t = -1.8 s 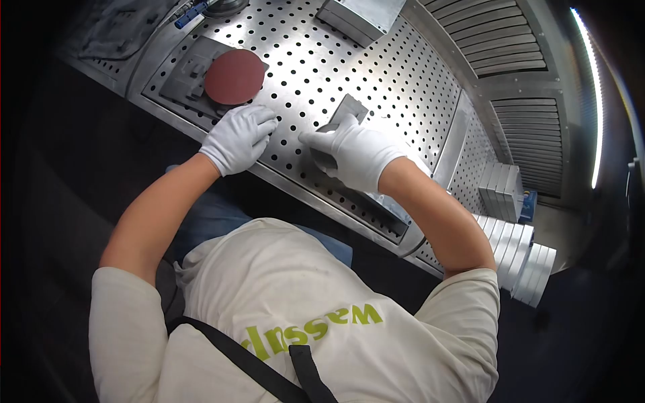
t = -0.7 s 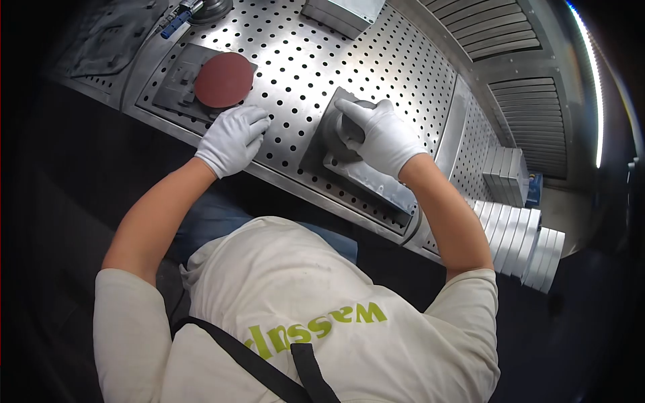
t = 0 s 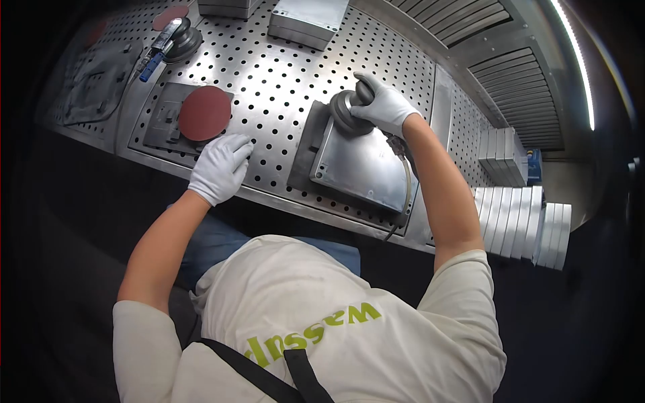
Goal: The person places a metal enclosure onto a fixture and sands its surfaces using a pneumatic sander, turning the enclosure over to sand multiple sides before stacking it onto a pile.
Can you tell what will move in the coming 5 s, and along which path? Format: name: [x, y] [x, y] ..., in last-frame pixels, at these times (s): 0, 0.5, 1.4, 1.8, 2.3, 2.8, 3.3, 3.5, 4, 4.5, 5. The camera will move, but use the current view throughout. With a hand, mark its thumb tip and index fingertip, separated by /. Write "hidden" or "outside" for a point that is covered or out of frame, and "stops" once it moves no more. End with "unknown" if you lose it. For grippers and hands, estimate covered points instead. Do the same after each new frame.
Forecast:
grey pneumatic orbital sander: [354, 109] [416, 145] [427, 151] [439, 163] [352, 106] [439, 163] [389, 130] [349, 108] [428, 153] [357, 106] [432, 157]
right hand: [355, 111]/[359, 76] [416, 146]/[420, 121] [426, 150]/[429, 129] [440, 164]/[449, 142] [354, 104]/[346, 75] [441, 165]/[443, 141] [390, 132]/[388, 99] [346, 108]/[339, 76] [432, 160]/[429, 131] [362, 112]/[344, 79] [437, 159]/[429, 132]

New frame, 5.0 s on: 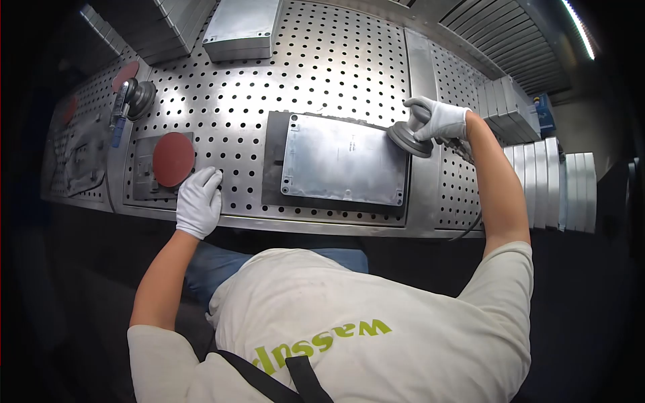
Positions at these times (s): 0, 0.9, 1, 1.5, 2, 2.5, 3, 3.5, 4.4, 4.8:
grey pneumatic orbital sander: [412, 134] [405, 134] [431, 143] [413, 163] [412, 194] [417, 132] [416, 222] [282, 196] [315, 195] [332, 203]
right hand: [417, 136]/[404, 106] [411, 140]/[400, 107] [431, 147]/[430, 114] [414, 170]/[432, 139] [411, 205]/[426, 168] [415, 136]/[430, 109] [409, 235]/[430, 205] [279, 211]/[255, 197] [313, 220]/[299, 191] [332, 224]/[312, 201]

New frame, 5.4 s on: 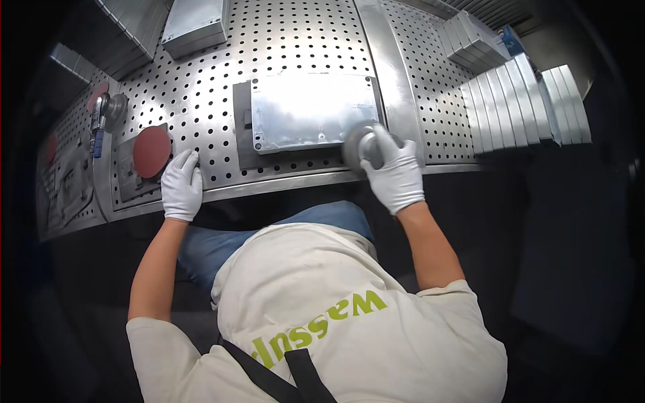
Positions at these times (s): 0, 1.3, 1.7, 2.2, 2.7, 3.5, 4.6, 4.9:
grey pneumatic orbital sander: [369, 149] [420, 134] [418, 120] [414, 110] [420, 104] [426, 104] stops
rectangular aluminium enclosure: [314, 112] [314, 112] [317, 111] [322, 116] [337, 141] outside [195, 6] [194, 5]
left hand: [195, 171]/[194, 155] [238, 134]/[226, 112] [285, 87]/[271, 73] [286, 96]/[274, 88] [292, 176]/[302, 118] outside/[164, 1] [169, 16]/[169, 20] [151, 19]/[163, 20]
right hand: [369, 159]/[374, 125] [421, 139]/[442, 109] [418, 125]/[440, 100] [416, 114]/[433, 87] [424, 101]/[442, 88] outside [196, 1]/outside outside

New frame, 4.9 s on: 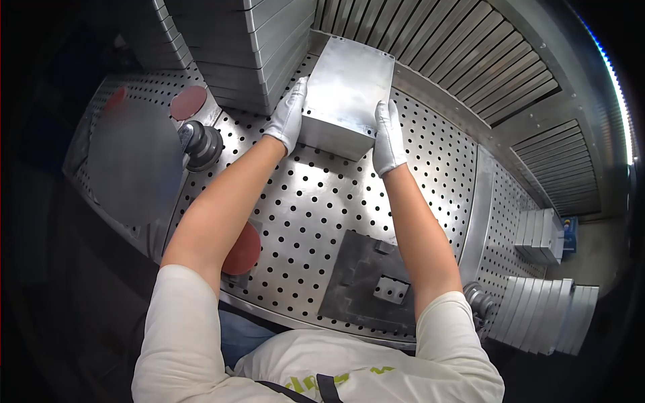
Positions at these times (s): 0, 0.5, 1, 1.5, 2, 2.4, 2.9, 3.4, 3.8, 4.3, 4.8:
rectangular aluminium enclosure: [563, 317] [563, 317] [563, 317] [563, 317] [563, 317] [563, 317] [563, 317] [566, 324] [563, 309] [414, 317] [402, 309]
left hand: [300, 79]/[307, 80] [294, 80]/[310, 80] [287, 87]/[300, 89] [290, 86]/[308, 90] [264, 104]/[274, 98] [217, 193]/[234, 186] [291, 304]/[296, 290] [292, 302]/[297, 289] [299, 309]/[300, 296] stops
right hand: [380, 98]/[382, 96] [385, 106]/[379, 98] [392, 117]/[370, 108] [400, 117]/[379, 103] [426, 177]/[403, 169] [473, 259]/[459, 247] [550, 332]/[559, 331] [545, 334]/[548, 336] [534, 333]/[534, 339] [417, 340]/[427, 339] [412, 332]/[418, 328]

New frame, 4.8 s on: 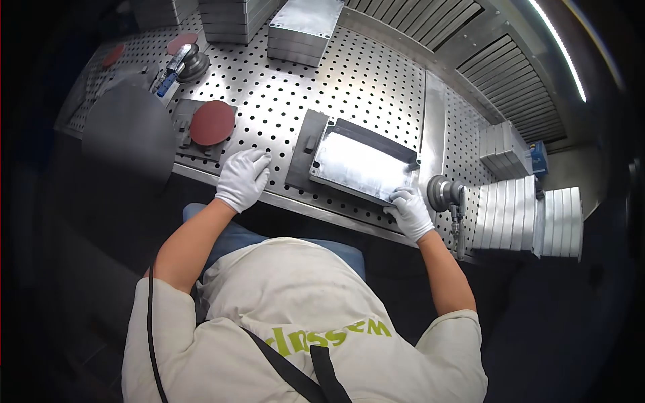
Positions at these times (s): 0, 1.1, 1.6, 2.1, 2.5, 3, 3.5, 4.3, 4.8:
left hand: [265, 169]/[267, 158] [138, 226]/[144, 236] [163, 288]/[159, 289] [171, 245]/[170, 243] unknown
right hand: [385, 211]/[390, 203] [375, 202]/[382, 202] [379, 193]/[388, 190] [590, 296]/[617, 288] unknown

